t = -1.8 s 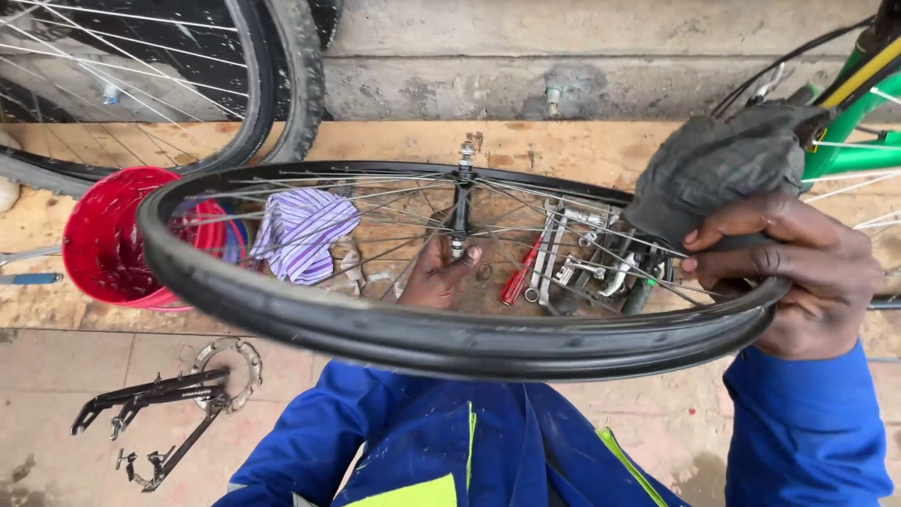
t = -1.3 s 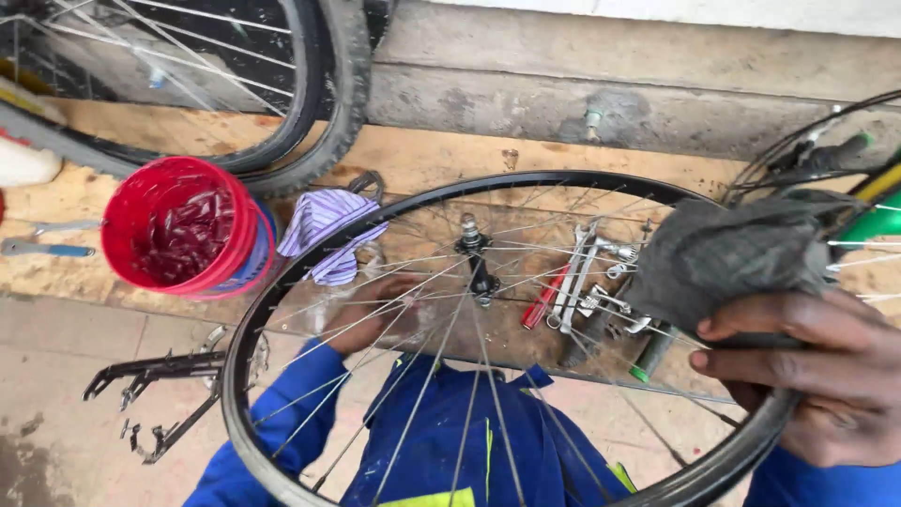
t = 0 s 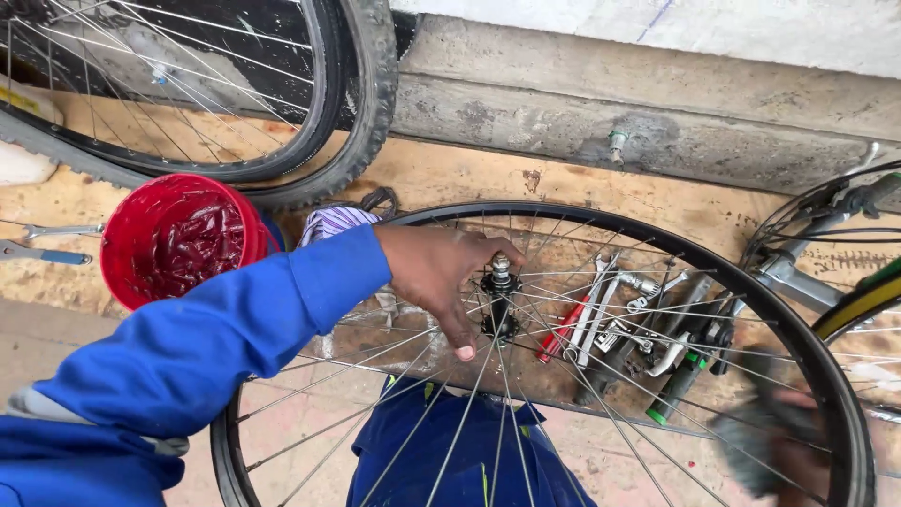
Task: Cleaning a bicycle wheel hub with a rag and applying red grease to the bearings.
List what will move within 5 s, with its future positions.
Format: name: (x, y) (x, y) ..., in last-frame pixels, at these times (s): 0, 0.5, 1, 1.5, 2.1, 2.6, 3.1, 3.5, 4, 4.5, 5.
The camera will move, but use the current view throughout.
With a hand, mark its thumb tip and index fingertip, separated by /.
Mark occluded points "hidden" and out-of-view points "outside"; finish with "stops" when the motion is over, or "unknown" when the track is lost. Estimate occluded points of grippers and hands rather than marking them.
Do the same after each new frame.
dirty gray rag: (760, 430) (546, 408) (542, 404) (548, 364) (554, 352) (532, 368) (557, 362) (539, 361) (568, 359) (561, 363) (545, 371)
left hand: (468, 359)/(519, 264) (469, 345)/(518, 269) stops
right hand: (778, 390)/(777, 385) (573, 390)/(561, 371) (554, 426)/(550, 398) (516, 407)/(520, 374) (508, 372)/(506, 332) (510, 375)/(501, 362) (515, 373)/(495, 342) (497, 393)/(484, 393) (510, 374)/(508, 322) (518, 377)/(496, 338) (521, 397)/(483, 364)

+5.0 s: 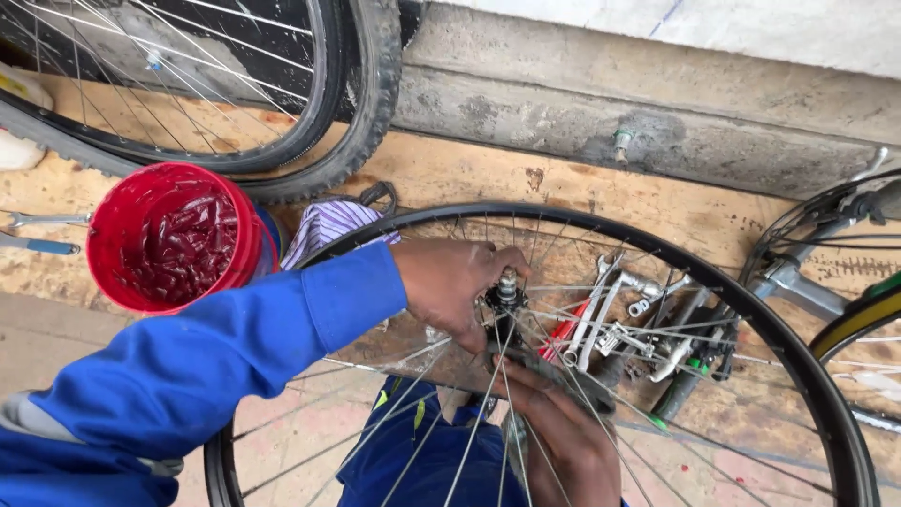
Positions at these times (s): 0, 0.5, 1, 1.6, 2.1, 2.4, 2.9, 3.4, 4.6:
black bicycle wheel without tire: (507, 324) (507, 326) (503, 332) (493, 332) (520, 292) (522, 300) (516, 309) (514, 313) (506, 320)
dirty gray rag: (556, 387) (577, 391) (573, 370) (534, 386) (547, 311) (546, 328) (538, 373) (536, 385) (547, 371)
left hand: (477, 359)/(528, 277) (476, 356)/(524, 276) (469, 358)/(522, 280) (460, 360)/(514, 283) (464, 272)/(561, 230) (468, 284)/(559, 240) (464, 280)/(553, 272) (466, 288)/(550, 281) (462, 291)/(543, 281)
right hand: (530, 414)/(492, 377) (555, 431)/(541, 400) (590, 372)/(604, 335) (527, 357)/(526, 349) (561, 330)/(544, 315) (560, 342)/(532, 319) (545, 353)/(520, 340) (535, 372)/(518, 363) (537, 345)/(535, 343)

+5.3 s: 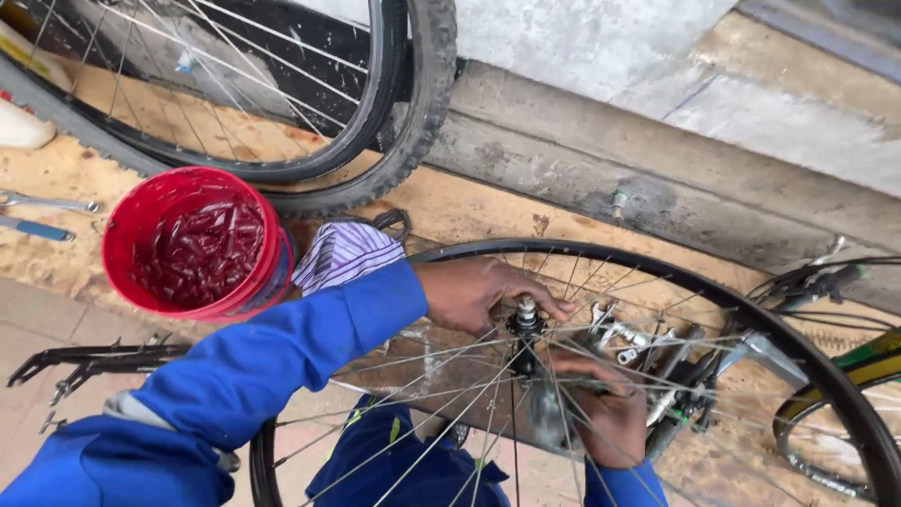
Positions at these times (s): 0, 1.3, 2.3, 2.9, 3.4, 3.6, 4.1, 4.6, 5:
black bicycle wheel without tire: (527, 352) (536, 344) (524, 352) (523, 358) (529, 361) (514, 357) (524, 363) (515, 360) (512, 363)
dirty gray rag: (552, 401) (583, 357) (547, 402) (545, 405) (563, 419) (611, 438) (544, 390) (549, 388) (645, 340)
left hand: (481, 320)/(561, 318) (553, 353)/(579, 302) (560, 329)/(575, 325) (575, 335)/(565, 346) (577, 329)/(564, 344) (569, 322)/(555, 338) (575, 329)/(568, 350) (570, 331)/(556, 351) (567, 336)/(556, 348)
right hand: (570, 383)/(552, 364) (515, 380)/(519, 369) (558, 417)/(582, 358) (546, 380)/(530, 387) (566, 396)/(555, 390) (631, 439)/(646, 405) (543, 382)/(557, 338) (542, 366)/(546, 367) (656, 350)/(650, 330)

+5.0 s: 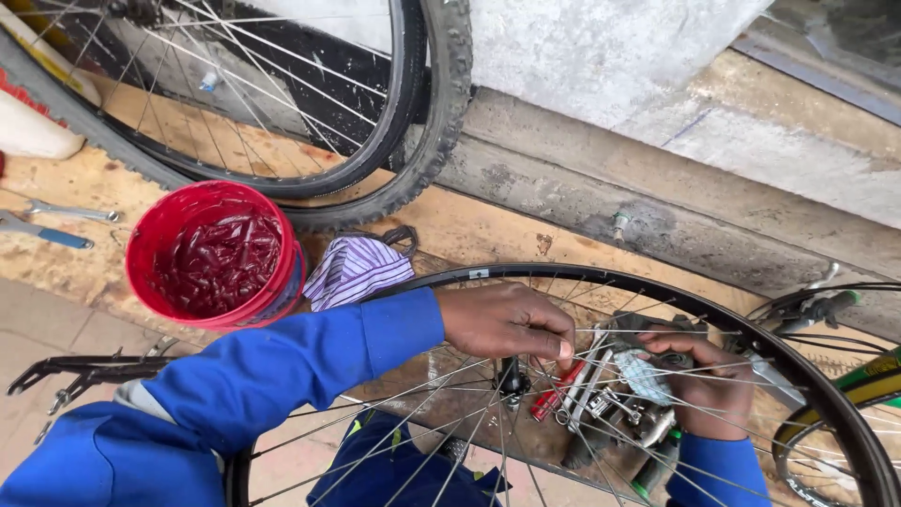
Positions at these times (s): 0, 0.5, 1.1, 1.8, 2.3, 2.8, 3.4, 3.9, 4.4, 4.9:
black bicycle wheel without tire: (514, 376) (535, 359) (557, 290) (510, 277) (530, 272) (559, 292) (563, 266) (562, 255) (551, 235) (550, 234)
dirty gray rag: (641, 359) (566, 368) (577, 363) (520, 362) (551, 354) (585, 377) (605, 350) (602, 336) (584, 313) (578, 316)
left hand: (567, 351)/(556, 363) (587, 325)/(587, 342) (279, 170)/(416, 183) (476, 306)/(473, 273) (524, 340)/(501, 299) (554, 375)/(543, 328) (568, 354)/(550, 313) (569, 345)/(542, 307) (518, 310)/(528, 275) (523, 312)/(528, 277)
right hand: (652, 369)/(646, 349) (561, 362)/(580, 318) (557, 343)/(578, 339) (505, 328)/(514, 311) (536, 329)/(553, 314) (571, 345)/(588, 335) (596, 320)/(614, 316) (593, 302)/(618, 298) (562, 304)/(574, 294) (571, 314)/(572, 283)

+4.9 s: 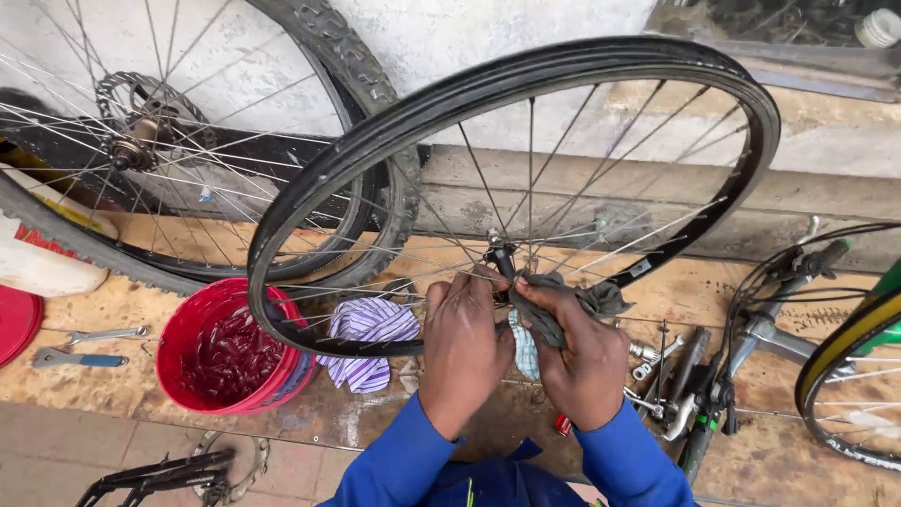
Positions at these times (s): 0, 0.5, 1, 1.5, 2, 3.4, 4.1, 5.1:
black bicycle wheel without tire: (504, 256) (508, 268) (541, 271) (544, 283) (542, 287) (521, 262) (518, 291) (521, 264)
dirty gray rag: (542, 321) (624, 346) (566, 338) (581, 346) (609, 338) (563, 327) (552, 352) (609, 368)
left hand: (503, 330)/(497, 297) (532, 334)/(491, 303) (543, 342)/(513, 314) (551, 356)/(518, 318) (552, 360)/(519, 323) (530, 331)/(494, 305) (519, 365)/(487, 331) (507, 322)/(498, 300)
right hand: (538, 321)/(529, 294) (646, 327)/(645, 322) (560, 318)/(561, 303) (572, 324)/(592, 299) (621, 312)/(630, 281) (586, 315)/(590, 299) (555, 345)/(554, 331) (601, 368)/(624, 338)

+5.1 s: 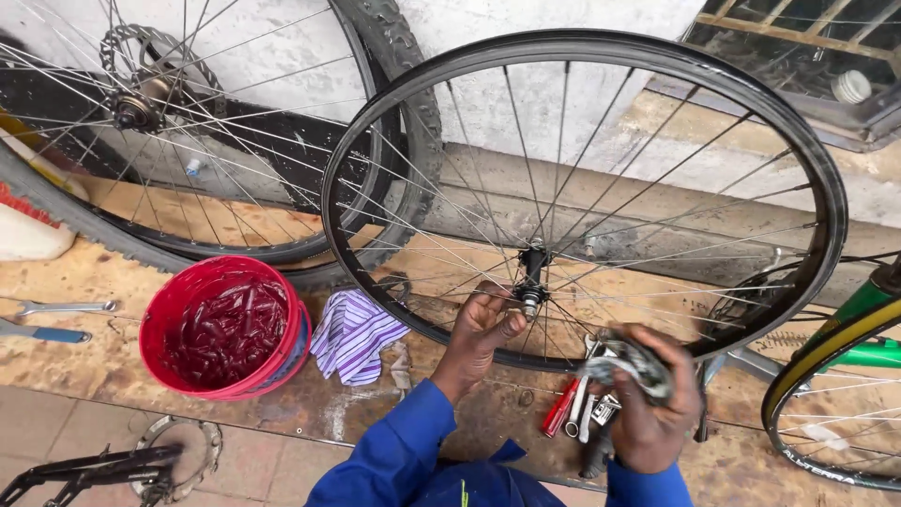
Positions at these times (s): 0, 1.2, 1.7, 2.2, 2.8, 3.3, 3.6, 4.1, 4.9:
black bicycle wheel without tire: (535, 265) (563, 283) (559, 281) (563, 283) (542, 295) (576, 277) (586, 271) (537, 264) (553, 256)
dirty gray rag: (626, 366) (594, 337) (593, 339) (591, 345) (655, 348) (700, 325) (736, 318) (681, 305) (692, 288)
left hand: (518, 319)/(508, 298) (549, 329)/(537, 316) (528, 341)/(510, 321) (572, 344)/(535, 285) (559, 337)/(543, 315) (594, 328)/(552, 313) (597, 337)/(545, 327) (545, 330)/(496, 306) (569, 323)/(539, 292)
right hand: (620, 366)/(641, 339) (582, 323)/(588, 338) (584, 339)/(598, 358) (584, 342)/(591, 324) (646, 345)/(653, 327) (692, 325)/(700, 301) (732, 323)/(733, 291) (690, 317)/(669, 291) (677, 307)/(668, 284)

